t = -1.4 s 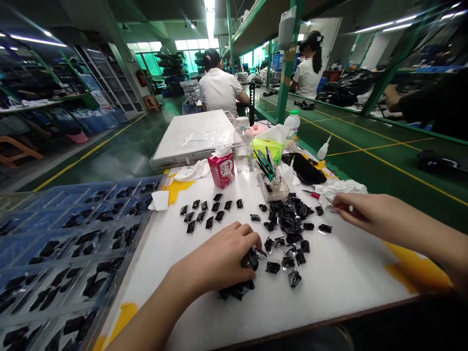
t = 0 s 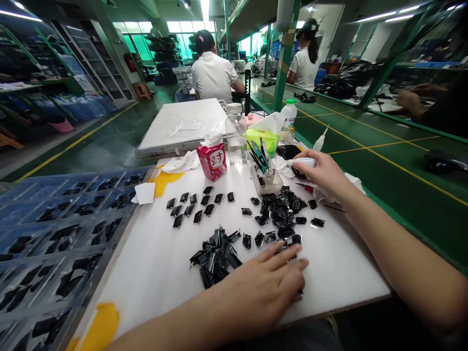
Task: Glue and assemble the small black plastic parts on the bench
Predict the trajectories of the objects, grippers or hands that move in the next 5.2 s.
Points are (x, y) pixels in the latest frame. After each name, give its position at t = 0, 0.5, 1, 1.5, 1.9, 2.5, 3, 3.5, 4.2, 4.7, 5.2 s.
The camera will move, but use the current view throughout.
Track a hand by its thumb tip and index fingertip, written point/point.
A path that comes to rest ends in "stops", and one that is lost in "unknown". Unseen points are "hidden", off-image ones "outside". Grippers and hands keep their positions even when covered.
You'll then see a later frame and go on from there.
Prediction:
white squeeze glue bottle: (304, 164) (303, 172) (308, 163) (318, 184) (311, 190) (305, 199) (307, 199) (310, 197) (311, 196) (312, 196) (293, 183)
left hand: (301, 296)/(307, 291) (269, 249)/(276, 237) (265, 244)/(272, 240) (264, 216)/(269, 212) (276, 232)/(276, 219) (277, 232)/(275, 225) (277, 234)/(275, 226) (277, 234)/(275, 226) (277, 233)/(275, 226) (276, 232)/(274, 225) (273, 228)/(271, 223)
right hand: (289, 165)/(292, 164) (294, 167)/(299, 171) (298, 161)/(300, 161) (303, 183)/(304, 179) (307, 187)/(292, 203) (292, 196)/(284, 215) (293, 198)/(283, 216) (297, 195)/(286, 213) (301, 194)/(290, 212) (299, 195)/(291, 217) unknown

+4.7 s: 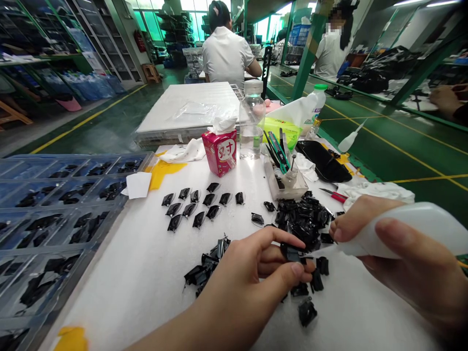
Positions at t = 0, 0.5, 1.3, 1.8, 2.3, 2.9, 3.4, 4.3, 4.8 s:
white squeeze glue bottle: (406, 231) (340, 190) (307, 170) stops
thin metal applicator stick: hidden hidden hidden (317, 178) (286, 223) (290, 219) (304, 167) (299, 168) (299, 168)
black plastic shell part: (292, 253) (287, 248) (248, 206) (253, 209) (245, 200) (245, 201) (247, 204) (251, 198) (280, 229)
small black plastic insert: hidden hidden (267, 253) (267, 253) (267, 253) (267, 253) (267, 253) (284, 246) (297, 241)
left hand: (311, 265)/(305, 251) (307, 257)/(300, 246) (258, 210)/(259, 204) (259, 217)/(262, 210) (253, 206)/(255, 200) (254, 208)/(257, 201) (257, 209)/(258, 203) (258, 203)/(261, 191) (278, 243)/(290, 220)

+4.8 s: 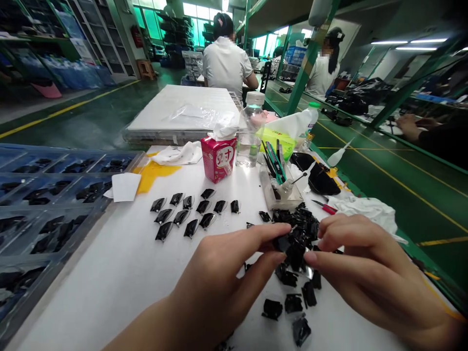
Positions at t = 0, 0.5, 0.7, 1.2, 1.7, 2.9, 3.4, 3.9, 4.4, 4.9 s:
long thin black rod: (384, 252) (384, 252) (384, 252) (384, 252) (384, 252) (384, 252) (384, 252) (384, 252) (384, 252) (348, 230)
black plastic shell part: (282, 243) (284, 248) (286, 250) (286, 249) (288, 252) (303, 268) (311, 279) (321, 289) (288, 240) (287, 246)
small black plastic insert: (298, 255) (303, 254) (303, 252) (300, 253) (300, 257) (298, 263) (297, 273) hidden hidden hidden
left hand: (280, 258)/(293, 234) (280, 263)/(298, 246) (285, 266)/(298, 247) (280, 260)/(298, 247) (286, 265)/(301, 254) (291, 274)/(303, 275) (297, 251)/(302, 277) (307, 271)/(299, 295) (269, 231)/(272, 234) (282, 238)/(272, 244)
right hand: (322, 251)/(306, 263) (325, 249)/(307, 261) (320, 250)/(305, 259) (312, 251)/(303, 258) (315, 251)/(304, 258) (299, 268)/(288, 269) (307, 280)/(297, 267) (327, 298)/(299, 302) (345, 213)/(346, 219) (365, 231)/(365, 239)

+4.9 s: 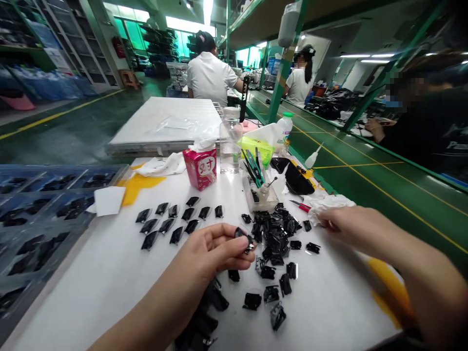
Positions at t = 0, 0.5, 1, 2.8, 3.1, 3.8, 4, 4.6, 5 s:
long thin black rod: (320, 225) (310, 252) hidden hidden hidden hidden hidden hidden hidden
black plastic shell part: (244, 240) (261, 249) (263, 260) (207, 219) (162, 206) (156, 200) stops
left hand: (252, 236)/(246, 242) (272, 263)/(266, 256) (264, 272)/(270, 282) (205, 218)/(212, 218) (162, 204)/(165, 206) (157, 187)/(160, 181) (268, 264)/(280, 250) (308, 277)/(308, 255) (289, 260)/(291, 251)
right hand: (333, 225)/(332, 232) (294, 253)/(291, 255) (277, 266)/(270, 263) unknown

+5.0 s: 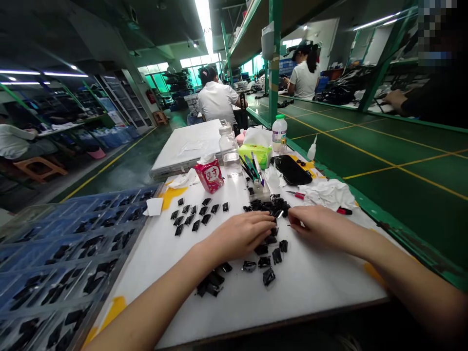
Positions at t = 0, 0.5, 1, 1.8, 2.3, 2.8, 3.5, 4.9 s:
white squeeze glue bottle: (273, 180) (273, 180) (273, 180) (286, 179) (287, 165) (284, 180) (278, 213) (275, 210)
black plastic shell part: hidden hidden (224, 243) (234, 215) (236, 221) (250, 234) (251, 236) (252, 237)
left hand: (271, 234)/(279, 229) (220, 215)/(229, 217) (222, 249)/(225, 247) (233, 214)/(237, 212) (242, 223)/(247, 215) (250, 241)/(257, 228) stops
right hand: (296, 224)/(297, 231) (272, 204)/(278, 209) (265, 203)/(269, 206) (279, 172)/(281, 176) (282, 170)/(287, 162) unknown

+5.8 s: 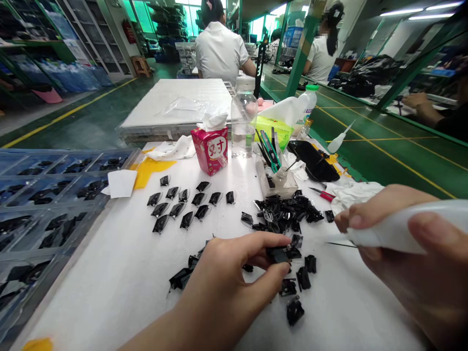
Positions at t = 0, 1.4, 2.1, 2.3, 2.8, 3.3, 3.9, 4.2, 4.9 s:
white squeeze glue bottle: (413, 228) (296, 181) stops
thin metal applicator stick: (290, 164) (300, 193) (260, 243) (260, 243) (258, 241) (260, 238) (286, 174) (288, 175) (275, 178)
black plastic shell part: (278, 254) (238, 210) (240, 211) (240, 211) (240, 211) (240, 212) (237, 212) (236, 211) (233, 209)
left hand: (282, 266)/(291, 246) (246, 221)/(250, 207) (248, 220)/(251, 207) (247, 221)/(251, 209) (248, 222)/(252, 210) (247, 221)/(251, 210) (246, 220)/(250, 209) (242, 219)/(248, 208) (240, 218)/(246, 206)
right hand: (400, 209)/(357, 228) (328, 168)/(341, 177) (270, 221)/(280, 230) (268, 224)/(278, 232) (269, 221)/(278, 229) (274, 216)/(279, 224) (296, 178)/(300, 162) (318, 172)/(318, 171) (266, 265)/(234, 267)

